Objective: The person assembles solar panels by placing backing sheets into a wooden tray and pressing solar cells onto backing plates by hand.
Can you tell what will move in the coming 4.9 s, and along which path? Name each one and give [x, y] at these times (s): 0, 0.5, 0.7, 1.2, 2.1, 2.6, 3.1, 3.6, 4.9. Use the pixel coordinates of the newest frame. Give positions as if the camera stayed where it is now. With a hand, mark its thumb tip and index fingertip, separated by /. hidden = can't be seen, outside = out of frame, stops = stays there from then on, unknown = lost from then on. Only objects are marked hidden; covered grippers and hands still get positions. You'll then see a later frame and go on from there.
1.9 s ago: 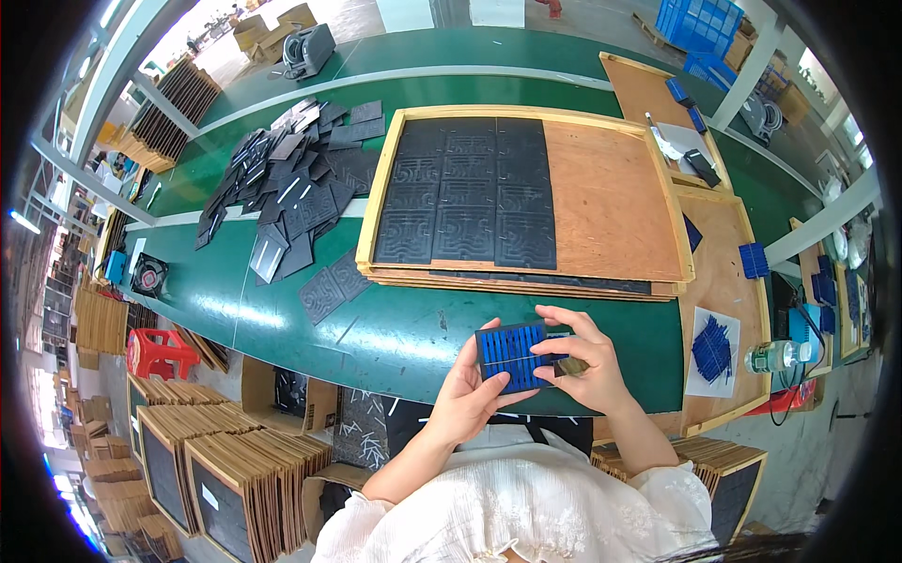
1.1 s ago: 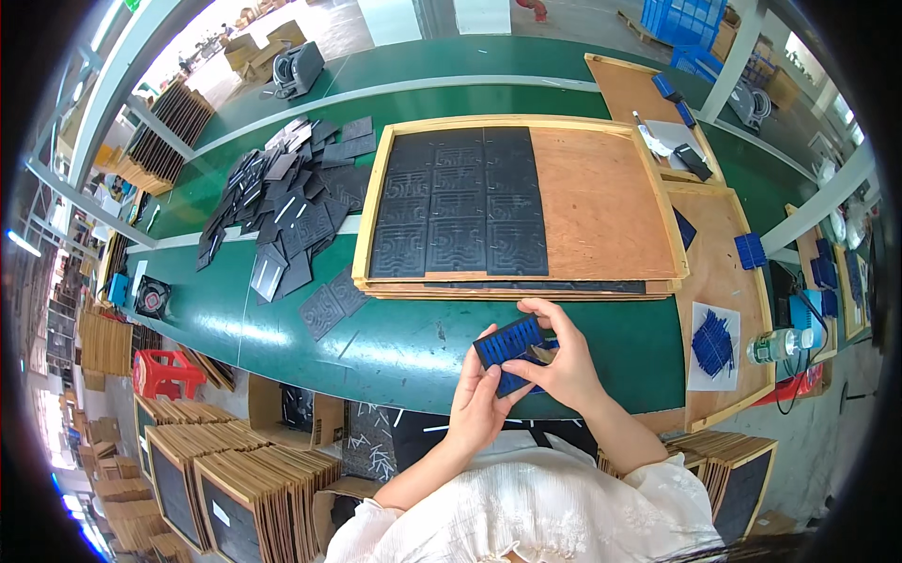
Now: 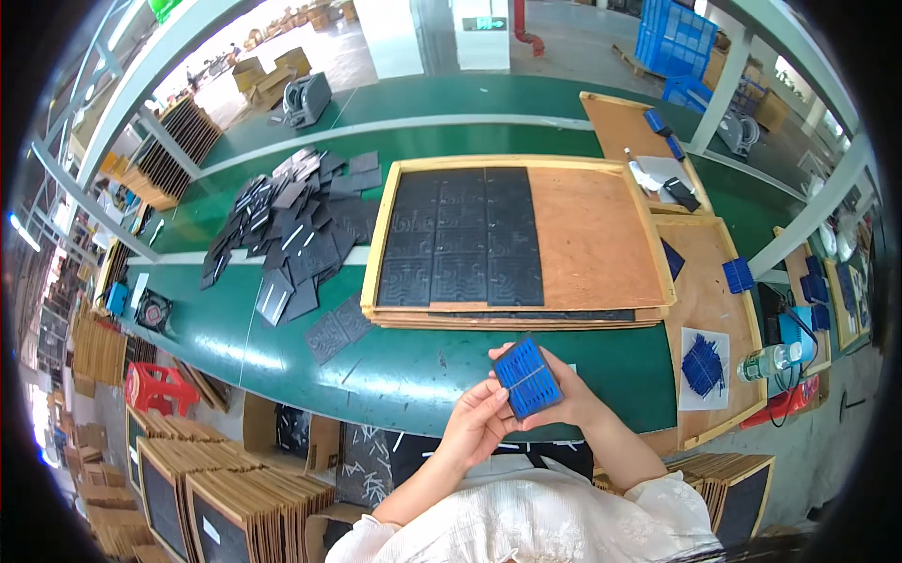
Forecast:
blue solar panel with black backing: [527, 377] [556, 190] stops
small olive-colored hand tool: [573, 255] [569, 195] [564, 192] [595, 257] [638, 385] stops
black square backing plate: [273, 298] [273, 298] [273, 298] [273, 298] [267, 306] [369, 371] stops
black square backing plate: hidden hidden hidden hidden [309, 266] [303, 272] [365, 319] [365, 319] hidden
black square backing plate: hidden hidden hidden [301, 239] [301, 239] [301, 239] [304, 245] [362, 305] hidden
left hand: [495, 390]/[503, 388] [454, 378]/[455, 366] [455, 378]/[459, 368] [371, 332]/[364, 318] [304, 315]/[272, 293] [332, 272]/[320, 255] [318, 260]/[303, 245] [311, 250]/[295, 232] [305, 279]/[304, 269]
right hand: [522, 428]/[508, 340] [559, 211]/[563, 162] [552, 204]/[560, 159] [584, 217]/[592, 187] [632, 376]/[634, 365] stops

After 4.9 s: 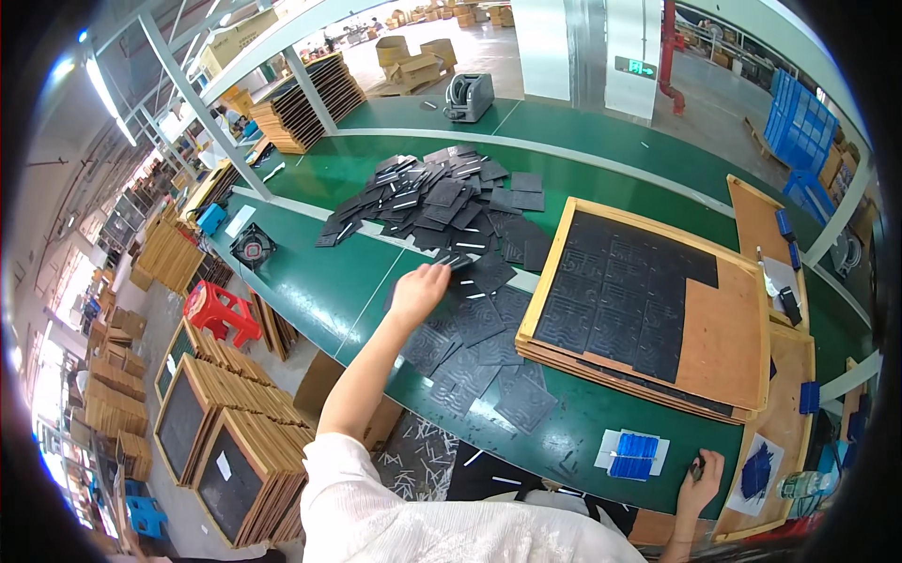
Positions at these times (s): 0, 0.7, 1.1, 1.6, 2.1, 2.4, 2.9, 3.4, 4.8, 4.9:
black backing plate with adhesive strips: hidden [467, 313] [461, 334] [442, 404] stops
black square backing plate: [489, 272] [489, 272] [489, 272] [489, 272] [477, 273] [473, 272] [419, 275] [423, 288] hidden hidden
left hand: [442, 278]/[444, 269] [461, 338]/[451, 304] [444, 344]/[447, 325] [472, 293]/[463, 268] [460, 295]/[445, 274] [463, 297]/[446, 279] [403, 286]/[421, 265] [398, 280]/[400, 270] [435, 354]/[414, 319] [446, 358]/[420, 321]

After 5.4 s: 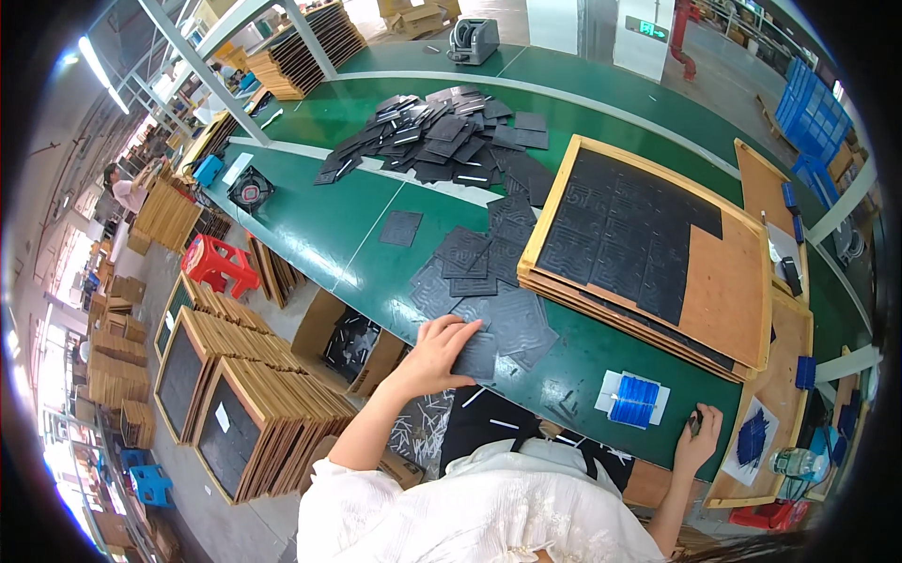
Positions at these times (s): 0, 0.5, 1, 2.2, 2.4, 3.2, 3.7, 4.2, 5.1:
black backing plate with adhesive strips: [472, 355] [545, 380] [590, 390] [604, 363] [610, 363] [610, 414] [615, 410] [606, 416] [612, 412]
small olive-colored hand tool: [695, 422] [654, 411] hidden [557, 461] [593, 450] [657, 430] [654, 429] [627, 420] [621, 422]
left hand: [468, 383]/[477, 323] [528, 402]/[540, 331] [577, 383]/[596, 354] [558, 332]/[589, 325] [561, 343]/[586, 326] [569, 438]/[594, 393] [571, 436]/[597, 390] [558, 443]/[590, 403] [563, 433]/[605, 411]
right hand: [695, 418]/[701, 407] [639, 402]/[644, 387] [571, 420]/[583, 401] [548, 453]/[549, 435] [576, 445]/[579, 428] [653, 415]/[656, 405] [651, 414]/[658, 406] [607, 423]/[627, 378] [604, 420]/[619, 379]

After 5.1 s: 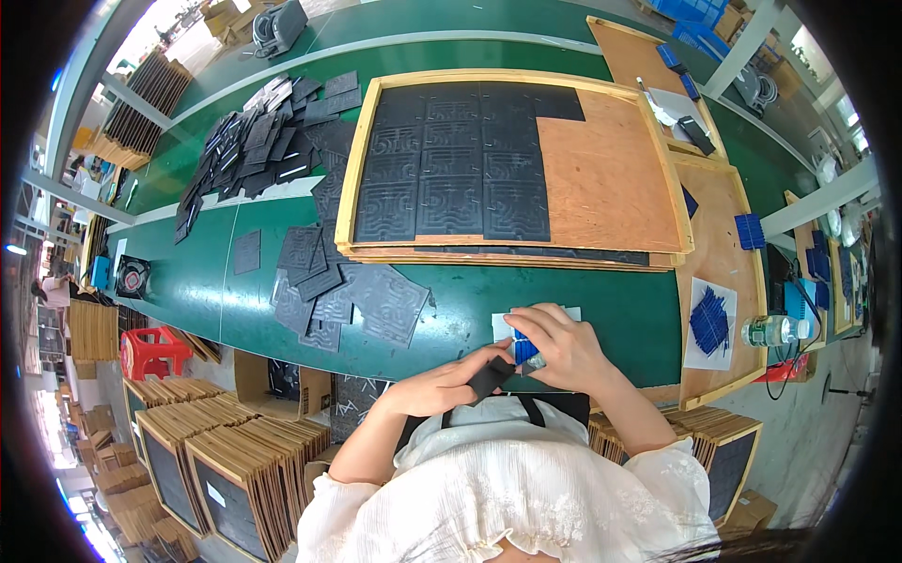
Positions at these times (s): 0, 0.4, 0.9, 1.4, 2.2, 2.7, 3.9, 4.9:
black backing plate with adhesive strips: [488, 379] [476, 375] [520, 387] [536, 370] [463, 326] [499, 333] [508, 337] [515, 334]
blue striped solar cell: [533, 339] [538, 338] [545, 333] [545, 333] [543, 339] [532, 345] [513, 340] [517, 335]
small olive-colored hand tool: [536, 363] [547, 362] [588, 369] [585, 366] [559, 362] [561, 366] [546, 362] [549, 360]
left hand: [471, 399]/[511, 359] [455, 396]/[495, 357] [511, 400]/[535, 350] [522, 368]/[551, 337] [473, 370]/[448, 286] [505, 370]/[484, 289] [517, 380]/[494, 290] [506, 377]/[491, 293]
right hand: [517, 365]/[511, 319] [528, 371]/[528, 316] [573, 352]/[575, 333] [573, 349]/[575, 329] [540, 367]/[540, 319] [528, 378]/[533, 316] [512, 374]/[515, 312] [523, 364]/[520, 308]

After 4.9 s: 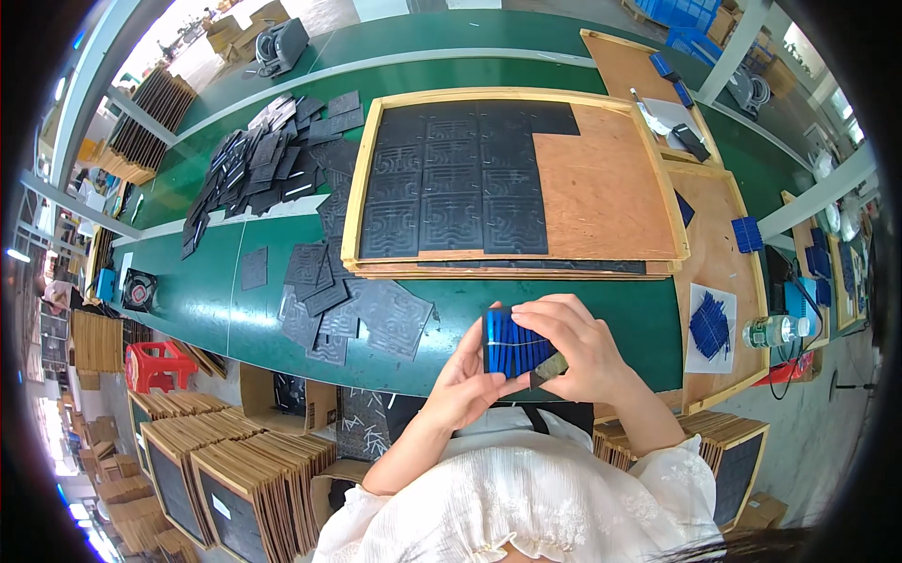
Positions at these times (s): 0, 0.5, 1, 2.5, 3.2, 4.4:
small olive-colored hand tool: [550, 369] [555, 366] [551, 365] [564, 358] [566, 353] [559, 356]
left hand: [509, 386]/[492, 306] [492, 357]/[492, 305] [502, 370]/[486, 305] [512, 365]/[474, 300] [513, 364]/[474, 298] [506, 370]/[476, 300]
right hand: [524, 374]/[520, 319] [531, 372]/[522, 315] [531, 370]/[518, 317] [525, 366]/[531, 320] [531, 355]/[530, 330] [523, 361]/[522, 323]

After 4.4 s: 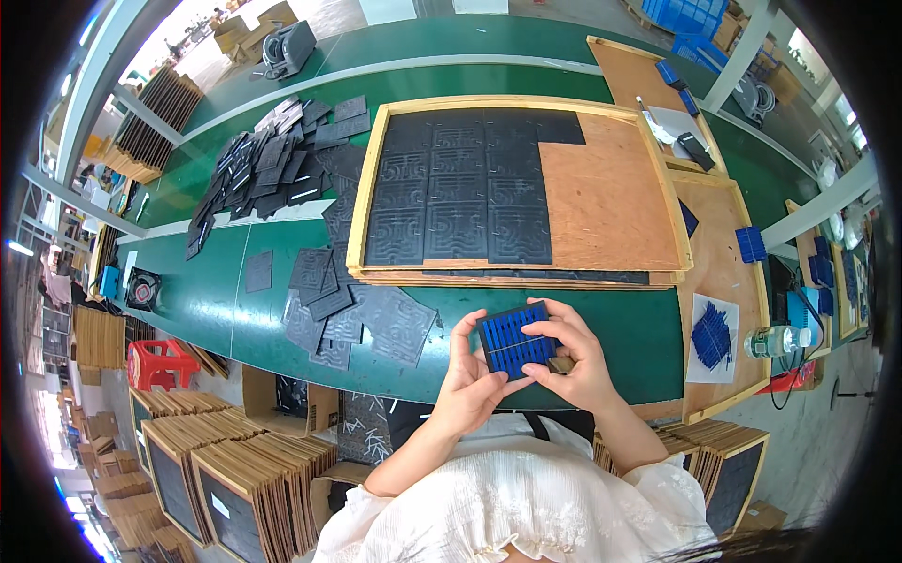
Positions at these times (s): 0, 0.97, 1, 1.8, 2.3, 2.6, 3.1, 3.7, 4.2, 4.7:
black backing plate with adhesive strips: [517, 342] [515, 341] [516, 341] [518, 343] [521, 342] [522, 340] [525, 348] [529, 342] [531, 344] [571, 290]
blue striped solar cell: [517, 342] [515, 341] [516, 341] [518, 343] [521, 342] [522, 340] [525, 348] [529, 342] [531, 344] [571, 290]
small olive-colored hand tool: [561, 365] [575, 346] [575, 346] [565, 360] [564, 361] [566, 358] [578, 334] [582, 326] [580, 329] [586, 237]
left hand: [508, 378]/[479, 308] [516, 371]/[480, 308] [517, 371]/[480, 309] [502, 363]/[482, 306] [502, 359]/[484, 306] [502, 354]/[488, 308] [500, 361]/[490, 313] [498, 349]/[495, 349] [499, 351]/[498, 354] [503, 349]/[517, 335]
right hand: [525, 369]/[525, 332] [542, 349]/[547, 312] [541, 349]/[546, 312] [530, 367]/[545, 301] [526, 369]/[543, 301] [528, 364]/[550, 293] [538, 350]/[553, 293] [544, 344]/[553, 303] [544, 347]/[557, 290] [555, 348]/[557, 248]

